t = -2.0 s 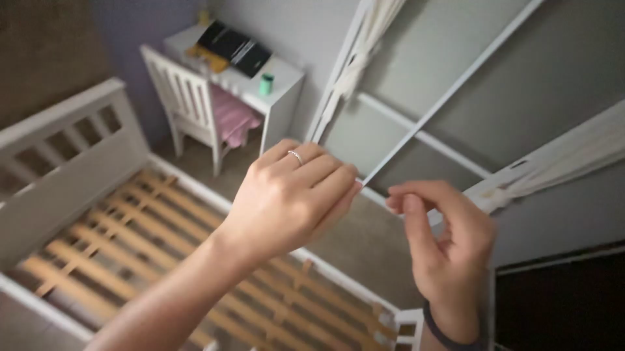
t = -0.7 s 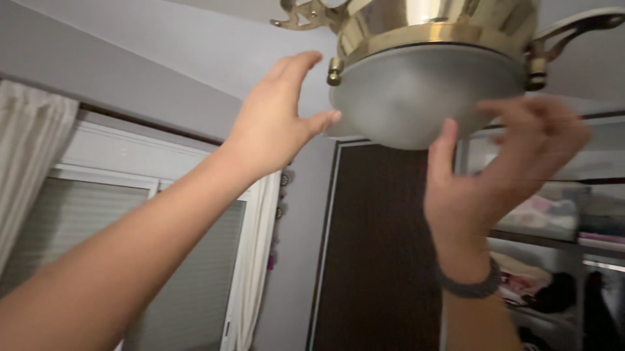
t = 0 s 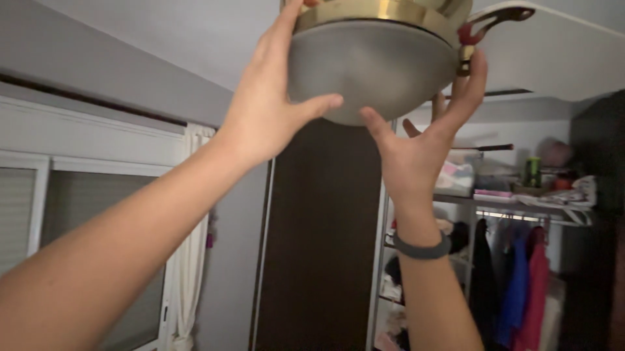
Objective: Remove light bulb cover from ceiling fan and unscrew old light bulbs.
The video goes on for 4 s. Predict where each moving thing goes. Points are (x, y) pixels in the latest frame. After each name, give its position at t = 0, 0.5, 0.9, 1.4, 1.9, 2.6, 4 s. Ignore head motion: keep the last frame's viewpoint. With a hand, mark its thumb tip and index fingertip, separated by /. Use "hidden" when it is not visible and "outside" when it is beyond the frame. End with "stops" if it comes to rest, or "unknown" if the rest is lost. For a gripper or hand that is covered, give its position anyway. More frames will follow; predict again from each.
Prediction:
frosted glass dome light cover: (371, 74) (359, 67) (361, 66) (375, 64) (378, 70) (358, 68) (340, 68)
small brass thumb screw: (464, 70) (464, 70) (466, 57) hidden hidden hidden hidden
left hand: (333, 105)/outside (323, 94)/(290, 6) (332, 92)/outside (355, 120)/(286, 8) (361, 120)/(297, 26) (332, 119)/(273, 18) (251, 26)/(253, 31)
right hand: (357, 116)/(476, 68) (449, 79)/(476, 46) (455, 56)/(473, 48) (465, 63)/(464, 80) (475, 47)/(462, 79) (330, 137)/(411, 69) (328, 124)/(397, 80)

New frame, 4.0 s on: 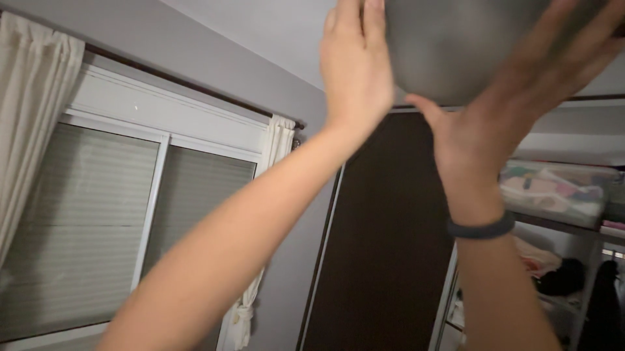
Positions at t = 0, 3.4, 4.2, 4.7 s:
frosted glass dome light cover: (464, 41) hidden (501, 40) (503, 30)
right hand: (430, 113)/(545, 53) (429, 93)/(420, 94) (429, 95)/(420, 100) outside

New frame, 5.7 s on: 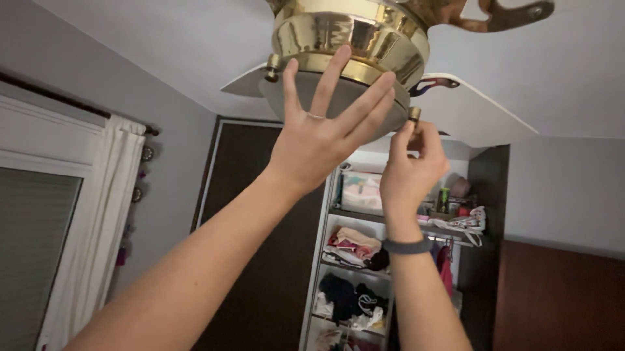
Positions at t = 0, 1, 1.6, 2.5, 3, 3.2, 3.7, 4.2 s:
small brass thumb screw: (413, 122) (409, 130) (419, 108) (414, 113) (407, 123) (408, 119) (410, 121) (410, 123)
left hand: (360, 119)/(382, 92) (355, 121)/(387, 91) (336, 141)/(380, 82) (327, 145)/(389, 90) (333, 156)/(394, 96) stops
right hand: (407, 123)/(405, 132) (400, 130)/(410, 128) (417, 111)/(416, 120) (401, 114)/(408, 121) (401, 121)/(404, 130) (408, 119)/(411, 127) (408, 125)/(419, 131) (399, 126)/(407, 132)

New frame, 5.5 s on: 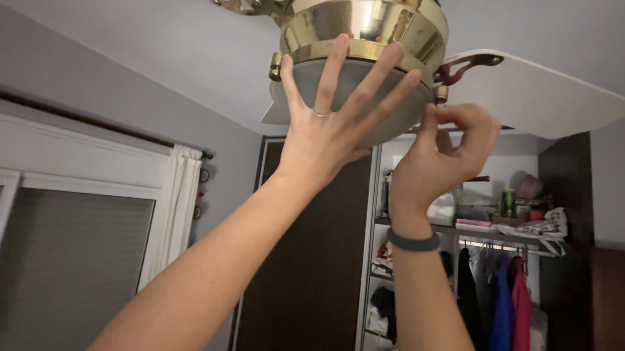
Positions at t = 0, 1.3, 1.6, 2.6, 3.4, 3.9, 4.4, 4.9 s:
frosted glass dome light cover: (353, 102) (360, 100) (358, 97) (383, 94) (364, 105) (337, 247) (271, 349) outside
left hand: (363, 139)/(412, 77) (315, 144)/(371, 84) (316, 137)/(364, 80) (341, 137)/(389, 73) (321, 158)/(368, 83) (296, 297)/(330, 257) outside/(100, 319) outside
right hand: (428, 102)/(440, 109) (476, 159)/(428, 149) (420, 143)/(383, 152) (431, 117)/(374, 115) (413, 131)/(368, 119) (380, 264)/(353, 257) (304, 332)/(297, 294) outside

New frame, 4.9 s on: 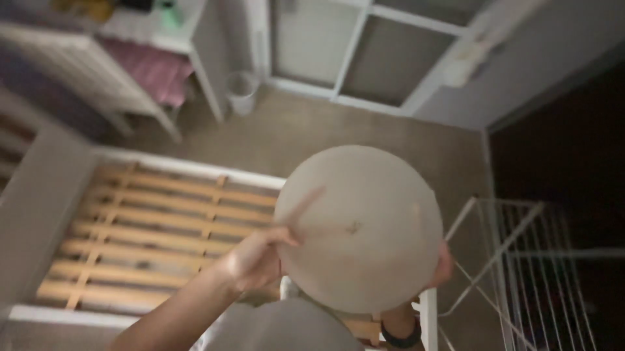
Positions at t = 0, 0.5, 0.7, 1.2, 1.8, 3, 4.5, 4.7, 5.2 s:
frosted glass dome light cover: (358, 229) (272, 245) (262, 253) (219, 266) (200, 261) (221, 247) outside outside outside
left hand: (297, 240)/(320, 219) (236, 290)/(236, 245) (227, 303)/(221, 268) (186, 325)/(187, 286) (162, 302)/(164, 267) (193, 279)/(180, 253) outside outside outside
right hand: (436, 241)/(411, 212) (337, 219)/(314, 224) (305, 225)/(299, 223) (259, 225)/(260, 231) (248, 239)/(243, 233) (261, 237)/(255, 234) outside outside outside

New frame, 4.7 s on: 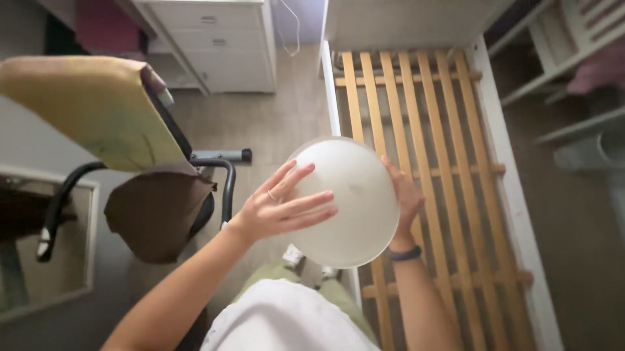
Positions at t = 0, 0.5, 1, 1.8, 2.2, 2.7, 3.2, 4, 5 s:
frosted glass dome light cover: (340, 202) (338, 186) (333, 189) (337, 186) (340, 194) (341, 196) (337, 211) (331, 208) (190, 246)
left hand: (315, 203)/(334, 204) (289, 200)/(281, 167) (340, 244)/(325, 196) (347, 243)/(344, 199) (334, 227)/(323, 187) (325, 236)/(315, 191) (312, 263)/(325, 222) (286, 203)/(281, 191) (197, 276)/(192, 266)
right hand: (379, 178)/(383, 160) (381, 186)/(370, 185) (379, 193)/(372, 188) (376, 196)/(378, 212) (377, 201)/(382, 219) (378, 204)/(383, 222) (374, 209)/(375, 213) (366, 209)/(364, 207) (195, 219)/(204, 217)

